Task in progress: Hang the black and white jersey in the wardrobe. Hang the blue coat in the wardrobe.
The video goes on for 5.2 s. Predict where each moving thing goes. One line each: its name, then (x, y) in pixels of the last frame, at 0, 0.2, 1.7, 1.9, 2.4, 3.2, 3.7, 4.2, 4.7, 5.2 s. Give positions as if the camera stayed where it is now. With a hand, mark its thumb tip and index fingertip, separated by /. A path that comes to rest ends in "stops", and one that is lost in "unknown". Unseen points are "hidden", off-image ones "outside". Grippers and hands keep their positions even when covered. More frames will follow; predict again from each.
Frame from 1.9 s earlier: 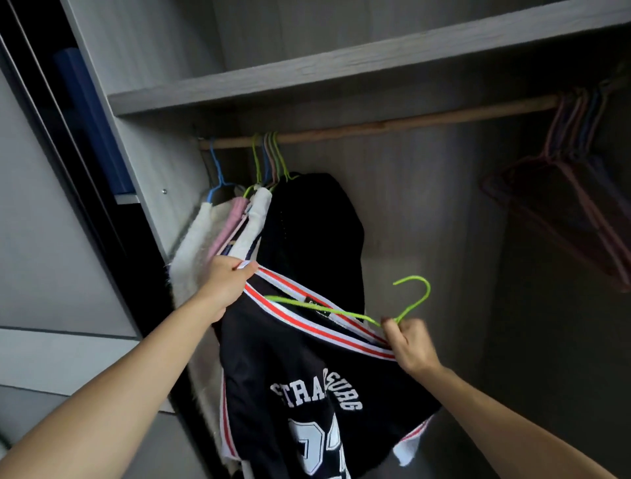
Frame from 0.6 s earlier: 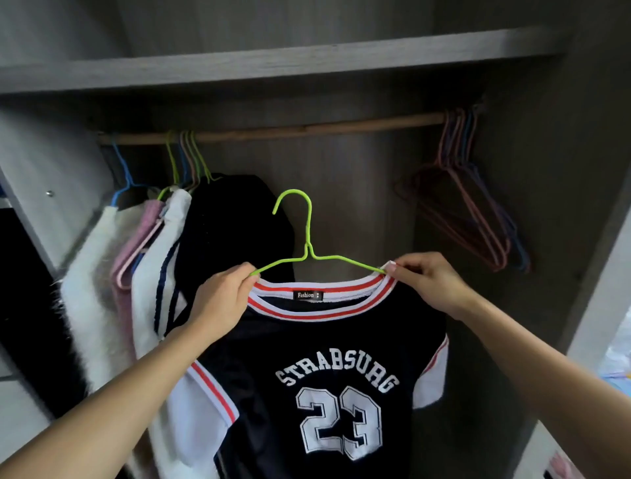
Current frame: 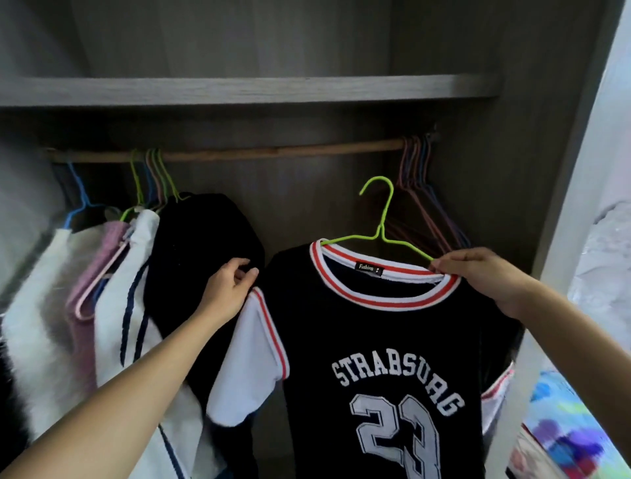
black and white jersey: (380, 375) (382, 354) (218, 323) stops
green hanger: (381, 235) (376, 212) (201, 203) stops
left hand: (254, 269)/(249, 263) (251, 277)/(244, 265) (195, 296)/(203, 291) (338, 365)/(336, 363) outside outside outside outside unknown
right hand: (435, 265)/(428, 273) (421, 249)/(409, 256) (272, 280)/(274, 283) (397, 349)/(395, 345) outside unknown

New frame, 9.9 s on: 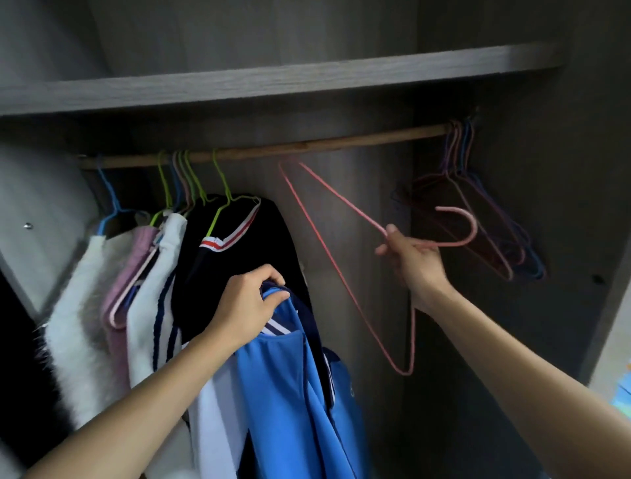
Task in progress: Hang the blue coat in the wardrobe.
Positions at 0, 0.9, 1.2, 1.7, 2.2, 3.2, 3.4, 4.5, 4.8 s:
blue coat: (301, 390) (245, 423) (265, 428) (275, 426) (290, 426) (258, 460) outside outside outside
pink hanger: (373, 262) (378, 342) (368, 340) (383, 341) (364, 366) (324, 309) (250, 349) (239, 347) (253, 344)
left hand: (285, 291)/(282, 289) (216, 319)/(233, 295) (236, 316)/(257, 301) (222, 317)/(245, 296) (284, 311)/(291, 304) (210, 304)/(201, 287) (107, 371)/(104, 352) (103, 346)/(110, 339) (187, 301)/(186, 329)
right hand: (389, 228)/(380, 253) (359, 298)/(375, 321) (345, 301)/(362, 328) (369, 308)/(383, 333) (341, 319)/(355, 348) (307, 409)/(312, 420) (337, 380)/(339, 380) (296, 325)/(337, 337) (295, 337)/(331, 353)

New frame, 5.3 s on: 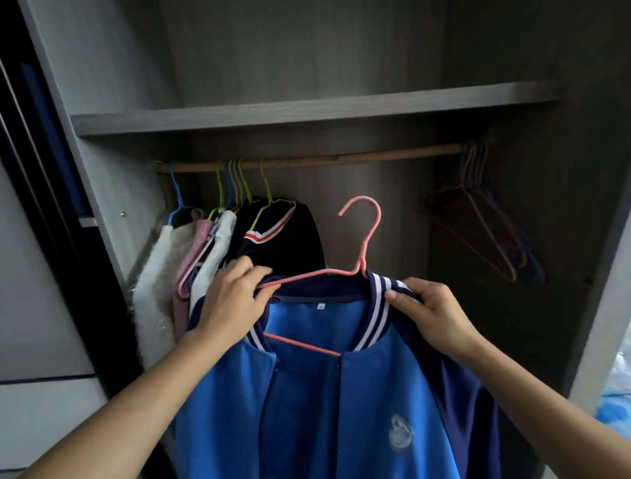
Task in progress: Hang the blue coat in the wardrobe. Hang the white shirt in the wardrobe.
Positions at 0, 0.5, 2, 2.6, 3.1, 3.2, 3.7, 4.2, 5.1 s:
blue coat: (330, 390) (382, 374) (332, 331) stops
pink hanger: (345, 291) (410, 265) (305, 194) hidden hidden hidden hidden hidden hidden
left hand: (277, 282)/(265, 271) (372, 263)/(369, 272) (245, 239)/(252, 230) (489, 367)/(492, 361) outside outside unknown
right hand: (388, 293)/(394, 309) (435, 283)/(427, 294) (303, 212)/(302, 229) (613, 405)/(615, 411) unknown

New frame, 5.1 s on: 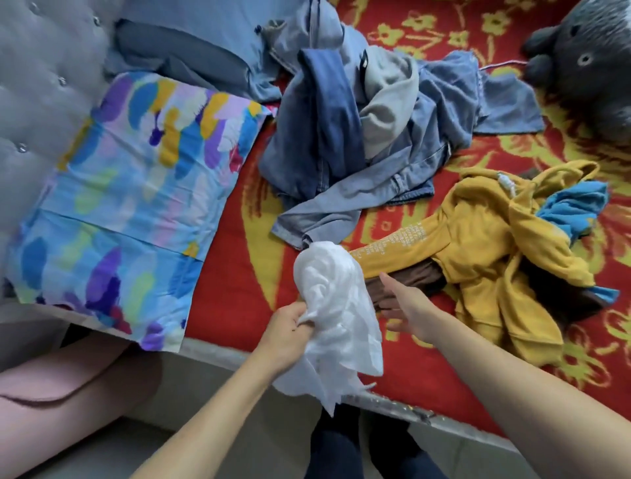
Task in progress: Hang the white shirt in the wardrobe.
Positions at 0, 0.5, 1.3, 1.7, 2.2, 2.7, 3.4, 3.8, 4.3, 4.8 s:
white shirt: (333, 321) (315, 318) outside outside hidden hidden hidden hidden hidden hidden
left hand: (311, 323)/(315, 331) (277, 368)/(278, 326) outside unknown
right hand: (378, 275)/(376, 296) (358, 270)/(349, 280) unknown

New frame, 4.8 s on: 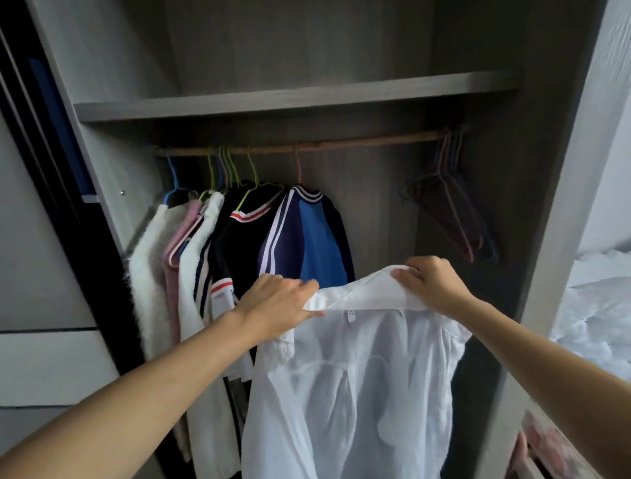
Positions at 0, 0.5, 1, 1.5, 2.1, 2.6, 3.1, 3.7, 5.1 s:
white shirt: (355, 375) (354, 311) (323, 284) (304, 297) (292, 307) (299, 302) (311, 318) (291, 302) (322, 300)
purple hanger: hidden (439, 185) (432, 194) (383, 251) (378, 264) (371, 275) (363, 275) (341, 240) (328, 233)
left hand: (321, 310)/(296, 303) (341, 227)/(324, 235) (333, 222)/(313, 227) (313, 222)/(292, 225) (288, 213)/(282, 226) (291, 208)/(280, 221) (322, 229)/(313, 237) (300, 213)/(300, 218) (277, 227)/(293, 218)
right hand: (396, 270)/(422, 285) (423, 203)/(423, 199) (438, 174)/(441, 179) (397, 227)/(391, 228) (387, 238)/(388, 262) (375, 248)/(376, 273) (372, 245)/(359, 259) (386, 299)/(377, 302) (377, 255)/(368, 260)

